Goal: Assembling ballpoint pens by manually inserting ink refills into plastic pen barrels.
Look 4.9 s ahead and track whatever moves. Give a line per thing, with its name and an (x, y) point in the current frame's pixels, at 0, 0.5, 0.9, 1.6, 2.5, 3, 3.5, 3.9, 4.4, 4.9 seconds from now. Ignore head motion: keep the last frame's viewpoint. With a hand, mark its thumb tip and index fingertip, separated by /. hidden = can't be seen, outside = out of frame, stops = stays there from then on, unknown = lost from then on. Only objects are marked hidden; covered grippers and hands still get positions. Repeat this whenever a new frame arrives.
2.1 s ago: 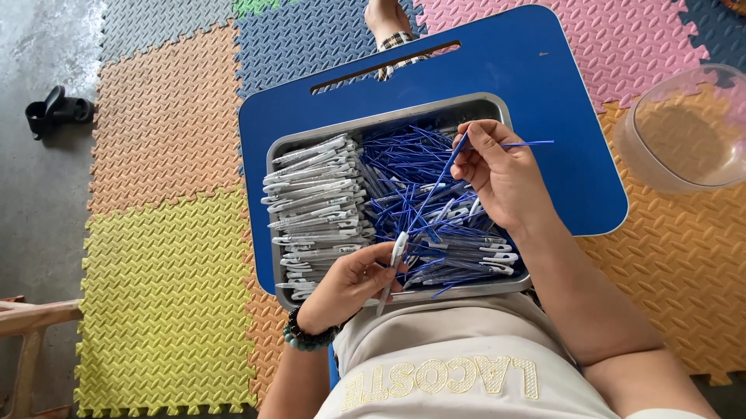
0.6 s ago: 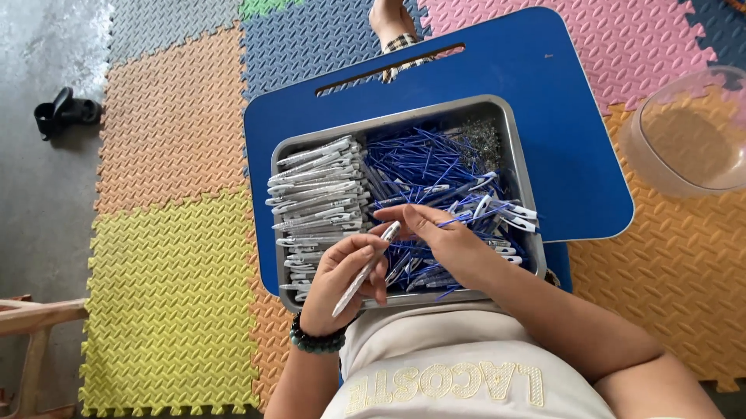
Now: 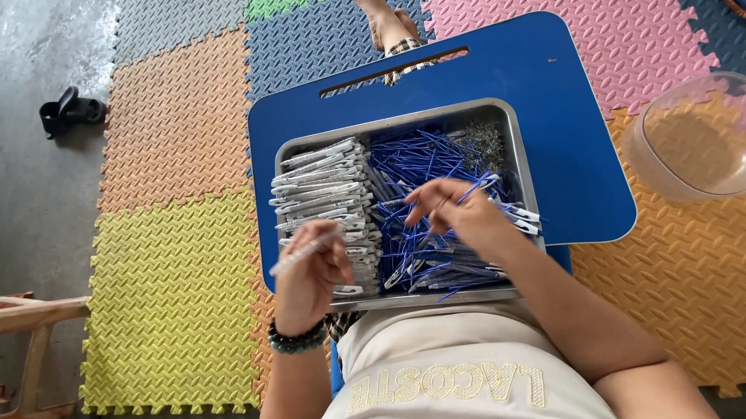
clear pen barrel with white clip: hidden hidden hidden (416, 233) (379, 250) (399, 254) (406, 247) stops
blue ink refill: (466, 194) (437, 173) (370, 162) (407, 238) (458, 183) (447, 231) (453, 238) (463, 230) (460, 241) (450, 258)
left hand: (310, 229)/(332, 224) (311, 214)/(299, 211) (366, 210)/(343, 180) (351, 219)/(329, 188) (368, 238)/(364, 203) (394, 251)/(395, 215) (403, 250)/(397, 215) (404, 245)/(398, 210) (405, 250)/(399, 216) (405, 247)/(394, 215)
right hand: (425, 188)/(409, 199) (424, 171)/(427, 175) (375, 177)/(377, 169) (414, 232)/(410, 227) (455, 194)/(431, 219) (412, 243)/(412, 235) (408, 243)/(414, 238) (412, 234)/(423, 230) (412, 243)/(421, 238) (410, 240)/(414, 241)

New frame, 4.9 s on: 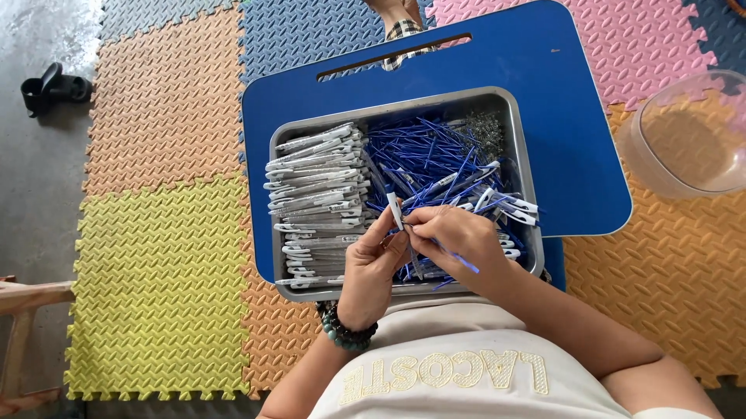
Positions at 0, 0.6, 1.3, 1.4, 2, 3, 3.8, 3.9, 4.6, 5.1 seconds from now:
clear pen barrel with white clip: (406, 237) (408, 242) (408, 257) (405, 259) (388, 264) (345, 267) (330, 276) (319, 268) hidden hidden
blue ink refill: (449, 251) (452, 242) (460, 197) (460, 195) (455, 201) (444, 218) (470, 202) (499, 180) (494, 161) (480, 195)
blue ink refill: hidden hidden hidden hidden hidden hidden (431, 202) (462, 176) hidden hidden
left hand: (403, 240)/(393, 207) (404, 242)/(395, 209) (407, 251)/(408, 220) (404, 254)/(407, 223) (384, 252)/(388, 221) (360, 237)/(368, 246) (346, 239)/(354, 245) (329, 232)/(337, 232) (326, 224)/(339, 212) (334, 234)/(328, 208)
right hand: (409, 233)/(413, 233) (412, 237)/(419, 235) (411, 202)/(413, 210) (413, 197)/(414, 204) (414, 189)/(405, 185) (407, 224)/(397, 228) (432, 195)/(420, 205) (458, 169)/(446, 178) (458, 149)/(464, 145) (443, 188)/(451, 183)

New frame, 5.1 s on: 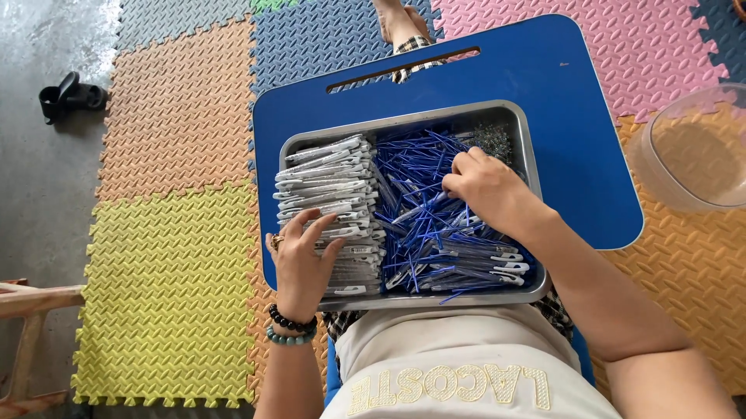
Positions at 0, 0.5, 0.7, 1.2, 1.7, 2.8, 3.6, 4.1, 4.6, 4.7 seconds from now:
clear pen barrel with white clip: (424, 206) (413, 223) (399, 245) (404, 246) (410, 242) (411, 255) (401, 278) (393, 277) (353, 267) (352, 268)
blue ink refill: (486, 200) (469, 240) (461, 258) (459, 227) (463, 239) (479, 209) (477, 186) (450, 217) stops
left hand: (340, 239)/(334, 214) (371, 234)/(376, 207) (401, 244)/(412, 219) (407, 245)/(403, 218) (411, 248)/(407, 219) (414, 260)/(411, 227) (406, 277)/(408, 247) (394, 270)/(405, 259) (354, 245)/(366, 252) (353, 245)/(365, 251)
right hand: (449, 194)/(457, 188) (456, 195)/(443, 195) (426, 219)/(409, 225) (424, 232)/(425, 225) (417, 244)/(423, 236) (436, 218)/(434, 206) (435, 184)/(435, 186) (412, 221)/(396, 242) (417, 217)/(396, 225) (413, 226)/(395, 231)

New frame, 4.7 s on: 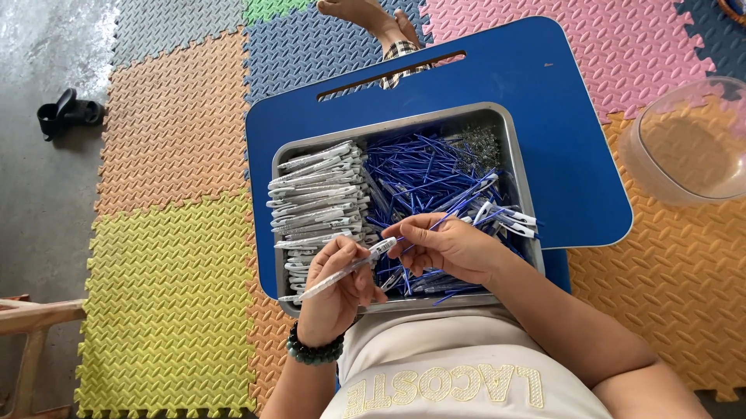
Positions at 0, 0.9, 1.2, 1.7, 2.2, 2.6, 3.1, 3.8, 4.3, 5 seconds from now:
clear pen barrel with white clip: (346, 270) (322, 268) hidden hidden hidden hidden hidden hidden hidden hidden
clear pen barrel with white clip: hidden hidden hidden hidden hidden hidden (405, 190) (396, 248) (407, 254) (407, 256)
blue ink refill: (442, 220) (459, 200) (532, 149) (508, 137) (469, 141) (437, 144) (395, 148) (449, 174) (446, 238) (447, 260)
blue ink refill: hidden (428, 200) (510, 131) (498, 121) hidden hidden hidden hidden hidden hidden
left hand: (347, 247)/(359, 253) (317, 243)/(336, 248) (318, 225)/(307, 220) (325, 223)/(315, 213) (362, 242)/(351, 207) (367, 247)/(340, 204) (363, 234)/(335, 195) (397, 249)/(387, 217) (405, 258)/(393, 225) (410, 263)/(393, 230)
right hand: (406, 227)/(388, 233) (431, 193)/(416, 203) (495, 128)/(494, 134) (482, 120)/(481, 133) (427, 158)/(426, 159) (403, 190)/(399, 175) (395, 174)/(387, 162) (438, 185)/(414, 207) (409, 247)/(411, 242) (410, 250)/(414, 250)

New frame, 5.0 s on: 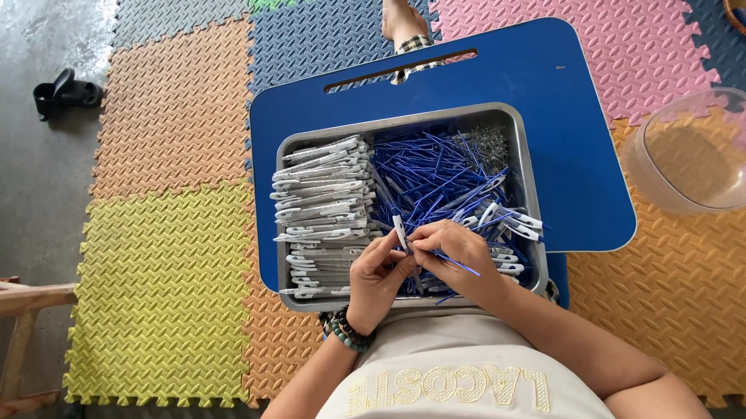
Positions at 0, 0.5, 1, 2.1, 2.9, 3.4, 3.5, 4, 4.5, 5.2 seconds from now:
clear pen barrel with white clip: (408, 254) (411, 260) (403, 274) (377, 278) (316, 260) (310, 213) hidden hidden hidden hidden
blue ink refill: (449, 258) (450, 215) (521, 168) (458, 208) (464, 203) (509, 169) (498, 166) hidden hidden (463, 231)
blue ink refill: hidden hidden (447, 189) (418, 206) (428, 199) (497, 124) (474, 126) hidden hidden hidden
left hand: (411, 261)/(395, 227) (414, 265)/(406, 235) (405, 276)/(407, 243) (376, 263)/(392, 253) (319, 239)/(339, 236) (309, 212)/(301, 208) (313, 212)/(304, 208) (371, 227)/(339, 190) (371, 229)/(343, 193) (393, 246)/(391, 220)
right hand: (412, 248)/(416, 248) (412, 216)/(409, 216) (481, 143)/(464, 150) (416, 207)/(404, 220) (429, 196)/(422, 212) (485, 139)/(489, 147) (465, 151)/(481, 159) (399, 180)/(405, 173) (391, 168)/(398, 163) (436, 217)/(435, 211)

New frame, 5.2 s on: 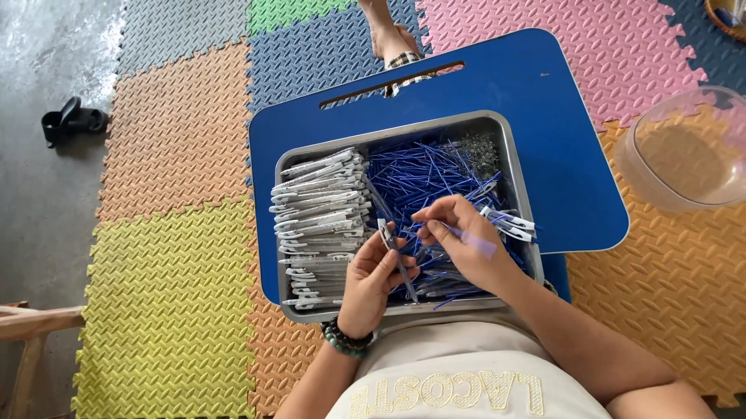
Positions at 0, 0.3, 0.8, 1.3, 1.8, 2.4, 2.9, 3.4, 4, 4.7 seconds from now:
clear pen barrel with white clip: (397, 260) (407, 259) (406, 258) (408, 260) (405, 259) (415, 268) (411, 270) (399, 286) (375, 274) (317, 254)
blue ink refill: (462, 235) (445, 225) (452, 249) (451, 260) (460, 253) (481, 137) (431, 179) hidden hidden hidden
left hand: (393, 252)/(391, 226) (405, 257)/(397, 227) (405, 260)/(393, 229) (410, 263)/(396, 229) (406, 261)/(396, 230) (416, 269)/(413, 239) (410, 267)/(406, 238) (405, 268)/(407, 248) (358, 261)/(380, 263) (310, 255)/(325, 239)
right hand: (434, 223)/(433, 216) (413, 235)/(423, 235) (409, 254)/(416, 249) (412, 257)/(417, 254) (416, 249)/(423, 245) (450, 146)/(441, 155) (422, 200)/(422, 178) (419, 225)/(404, 236) (434, 217)/(412, 232) (456, 189)/(439, 188)

